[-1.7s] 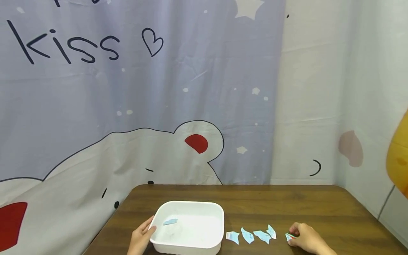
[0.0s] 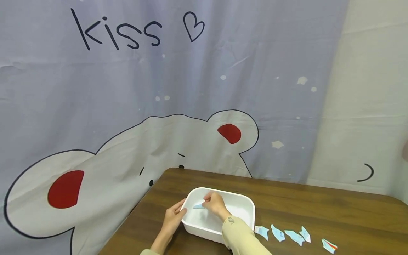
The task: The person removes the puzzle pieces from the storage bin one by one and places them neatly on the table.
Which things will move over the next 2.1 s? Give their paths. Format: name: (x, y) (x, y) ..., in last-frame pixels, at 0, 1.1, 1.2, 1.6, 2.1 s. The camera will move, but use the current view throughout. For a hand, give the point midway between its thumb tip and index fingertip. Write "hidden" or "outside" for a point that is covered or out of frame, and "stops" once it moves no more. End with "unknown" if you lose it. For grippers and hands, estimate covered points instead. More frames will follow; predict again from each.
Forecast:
right hand: (202, 200) (205, 210) (205, 210) (208, 204) unknown

